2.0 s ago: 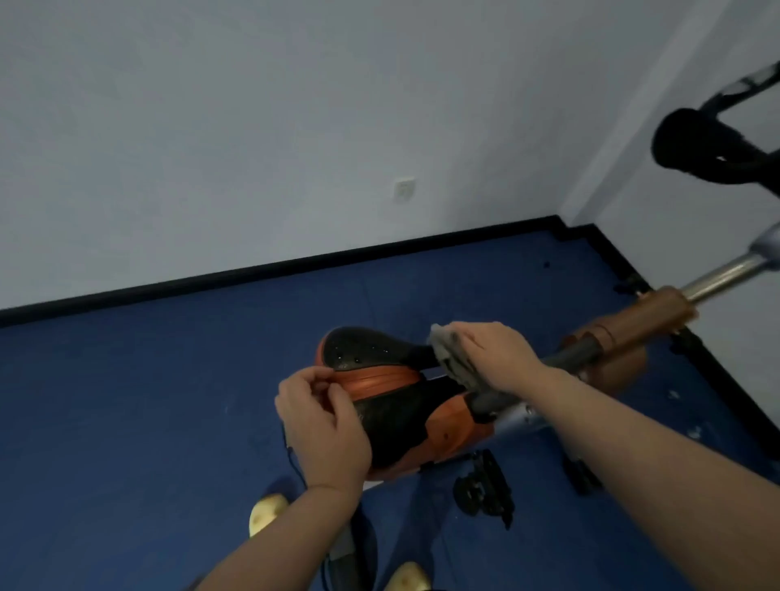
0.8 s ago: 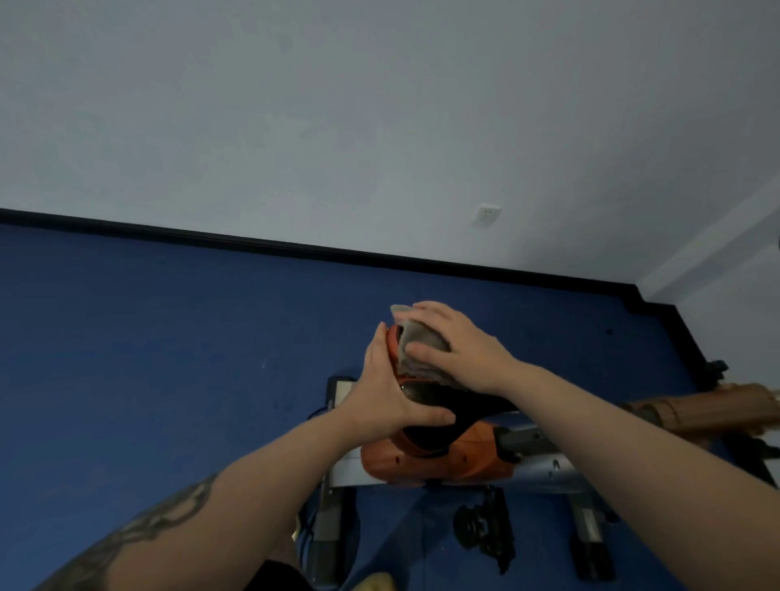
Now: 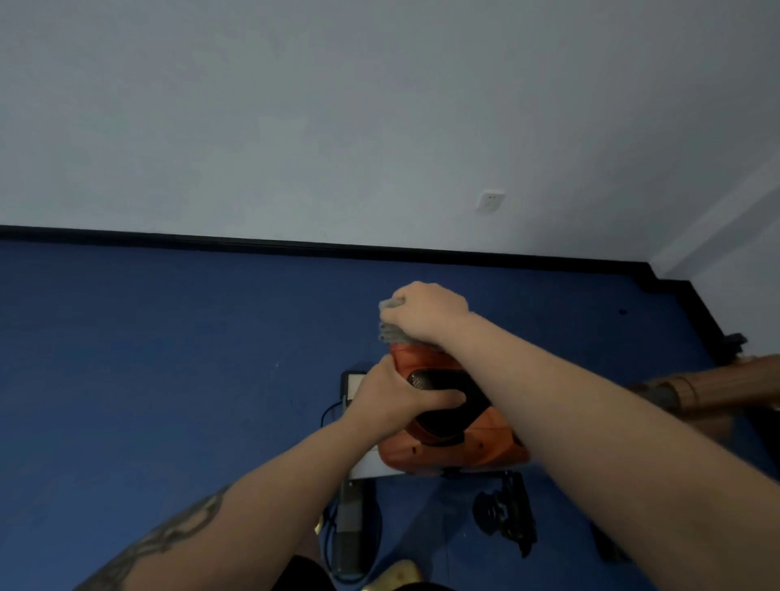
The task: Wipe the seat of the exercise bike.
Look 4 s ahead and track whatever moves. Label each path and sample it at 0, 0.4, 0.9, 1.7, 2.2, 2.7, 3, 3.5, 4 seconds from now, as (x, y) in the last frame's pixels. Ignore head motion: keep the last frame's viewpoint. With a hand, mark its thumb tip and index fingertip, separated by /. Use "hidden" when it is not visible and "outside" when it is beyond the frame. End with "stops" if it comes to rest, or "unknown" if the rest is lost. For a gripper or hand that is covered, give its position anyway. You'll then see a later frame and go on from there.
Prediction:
grey cleaning cloth: (400, 327) (470, 344) (449, 338) (493, 345) (533, 361) (538, 347) (550, 366) (501, 348) (509, 357)
left hand: (462, 401)/(441, 368) (435, 444)/(423, 362) (436, 438)/(421, 360) (411, 340)/(398, 304) (473, 323)/(474, 319) (450, 318)/(469, 312) (459, 315)/(468, 317) (456, 308)/(468, 317) (456, 308)/(477, 318)
right hand: (385, 315)/(390, 319) (423, 365)/(421, 316) (411, 342)/(405, 301) (470, 304)/(473, 319) (493, 348)/(495, 343) (551, 337)/(562, 330) (525, 360)/(589, 366) (471, 328)/(496, 306) (487, 346)/(536, 349)

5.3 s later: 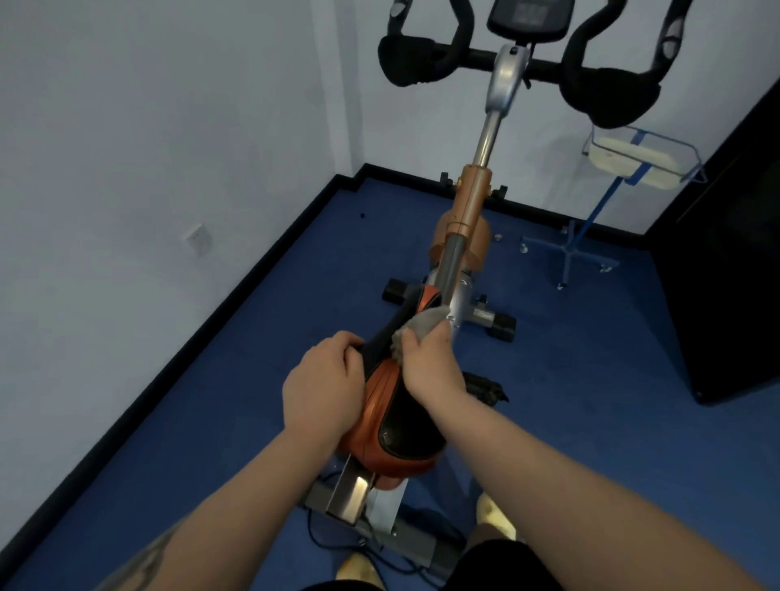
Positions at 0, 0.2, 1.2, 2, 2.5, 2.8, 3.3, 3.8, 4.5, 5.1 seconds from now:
grey cleaning cloth: (418, 329) (414, 332) (327, 385) (315, 424) (322, 381) (403, 330) (416, 309) (415, 308) (408, 344) (390, 408)
left hand: (347, 343)/(361, 341) (338, 347)/(354, 342) (327, 419)/(298, 414) (396, 380)/(341, 415) (399, 380)/(329, 426) (398, 369)/(339, 335) (351, 353)/(360, 338) stops
right hand: (411, 325)/(447, 312) (394, 346)/(431, 305) (311, 383)/(295, 385) (287, 446)/(318, 440) (291, 373)/(296, 391) (379, 311)/(400, 322) (391, 330)/(381, 311) (398, 323)/(428, 285) (393, 358)/(413, 321) (370, 431)/(397, 370)

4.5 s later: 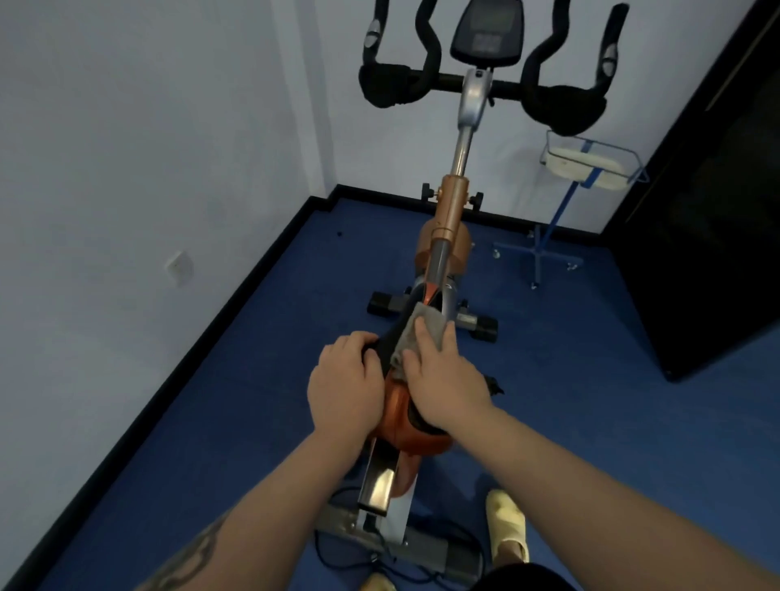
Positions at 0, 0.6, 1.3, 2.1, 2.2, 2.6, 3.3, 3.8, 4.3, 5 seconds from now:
grey cleaning cloth: (420, 334) (415, 389) (423, 348) (420, 301) (419, 294) (418, 312) (371, 351) (349, 407) (362, 429) (359, 377)
left hand: (367, 346)/(375, 335) (367, 347)/(376, 335) (365, 347)/(374, 334) (359, 351)/(368, 339) (352, 352)/(360, 345) (366, 358)/(345, 347) (458, 370)/(332, 416) (453, 372)/(405, 402) (450, 370)/(397, 388) (450, 376)/(400, 385)
right hand: (409, 347)/(421, 313) (399, 413)/(418, 354) (412, 356)/(446, 335) (408, 309)/(434, 276) (412, 293)/(418, 274) (397, 313)/(391, 319) (361, 337)/(341, 340) (326, 403)/(311, 417) (355, 458)/(358, 439) (339, 428)/(313, 421)

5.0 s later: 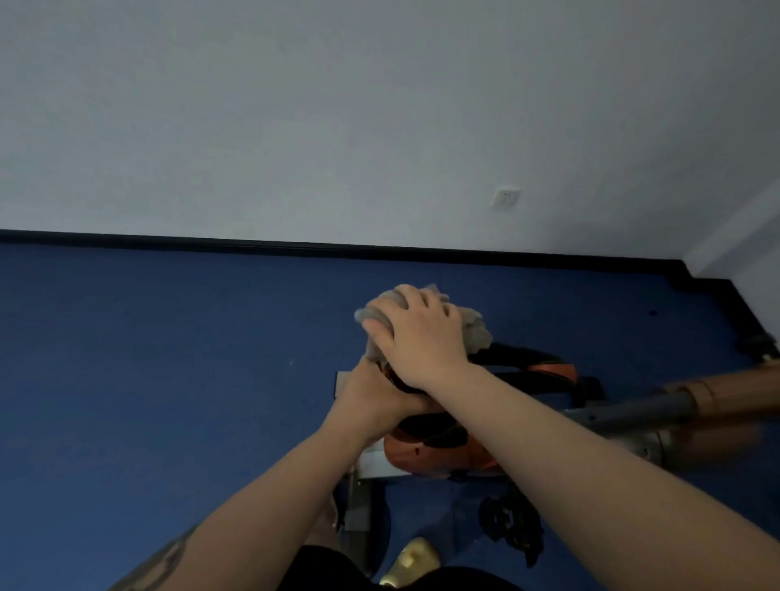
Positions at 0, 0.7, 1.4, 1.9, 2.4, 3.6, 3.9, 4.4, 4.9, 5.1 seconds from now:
grey cleaning cloth: (423, 322) (417, 317) (517, 345) (525, 360) (553, 370) (458, 370) (460, 370) (452, 382) (565, 360) (519, 347)
left hand: (452, 404)/(429, 360) (442, 408)/(396, 368) (457, 303)/(464, 306) (459, 305)/(468, 317) (455, 305)/(465, 319) (428, 310)/(453, 314) (428, 308)/(453, 313) (417, 311)/(443, 309) (419, 312)/(441, 314) (417, 311)/(437, 314)
right hand: (369, 314)/(375, 300) (410, 290)/(407, 305) (491, 321)/(493, 335) (495, 347)/(554, 352) (537, 358)/(596, 391) (417, 348)/(471, 354) (432, 354)/(493, 359) (424, 368)/(489, 379) (553, 347)/(589, 350) (481, 332)/(473, 325)

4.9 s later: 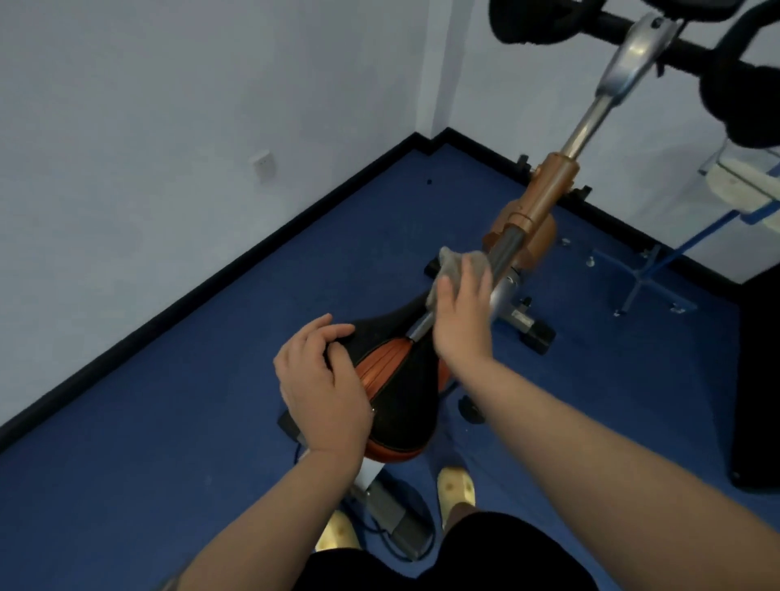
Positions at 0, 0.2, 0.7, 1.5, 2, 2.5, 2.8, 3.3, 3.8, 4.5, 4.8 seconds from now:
grey cleaning cloth: (459, 275) (429, 296) (392, 322) (304, 365) (310, 397) (359, 326) (425, 303) (418, 303) (445, 283) (433, 326) (417, 345)
left hand: (330, 344)/(352, 328) (327, 344)/(348, 331) (400, 389)/(302, 365) (427, 402)/(352, 391) (426, 403)/(372, 381) (402, 375)/(301, 331) (353, 302)/(353, 296) (345, 309)/(356, 321) (347, 311)/(361, 309) (351, 315)/(364, 312) (348, 328)/(361, 313)
right hand: (447, 273)/(464, 253) (396, 312)/(377, 309) (383, 322)/(360, 312) (288, 357)/(285, 369) (300, 419)/(315, 419) (350, 327)/(333, 318) (411, 291)/(415, 291) (383, 325)/(374, 311) (423, 283)/(464, 259) (395, 336)/(428, 308) (384, 356)/(414, 320)

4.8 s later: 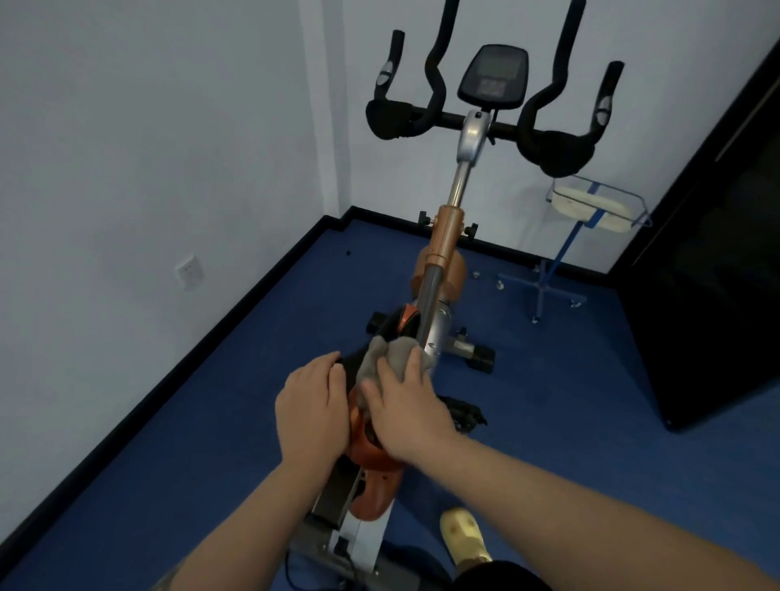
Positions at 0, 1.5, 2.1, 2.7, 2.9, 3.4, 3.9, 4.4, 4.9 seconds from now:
grey cleaning cloth: (390, 363) (402, 352) (397, 341) (399, 329) (401, 326) (371, 345) (326, 379) (317, 418) (298, 430)
left hand: (331, 366)/(337, 354) (333, 353)/(342, 351) (334, 355)/(343, 351) (331, 355)/(342, 353) (326, 357)/(337, 355) (324, 383)/(294, 380) (399, 401)/(298, 426) (404, 400)/(351, 417) (406, 404)/(371, 416)
right hand: (367, 379)/(382, 346) (384, 365)/(420, 341) (381, 356)/(416, 325) (381, 334)/(404, 306) (382, 335)/(401, 306) (366, 354)/(335, 349) (322, 367)/(292, 371) (330, 460)/(341, 449) (292, 429)/(290, 437)

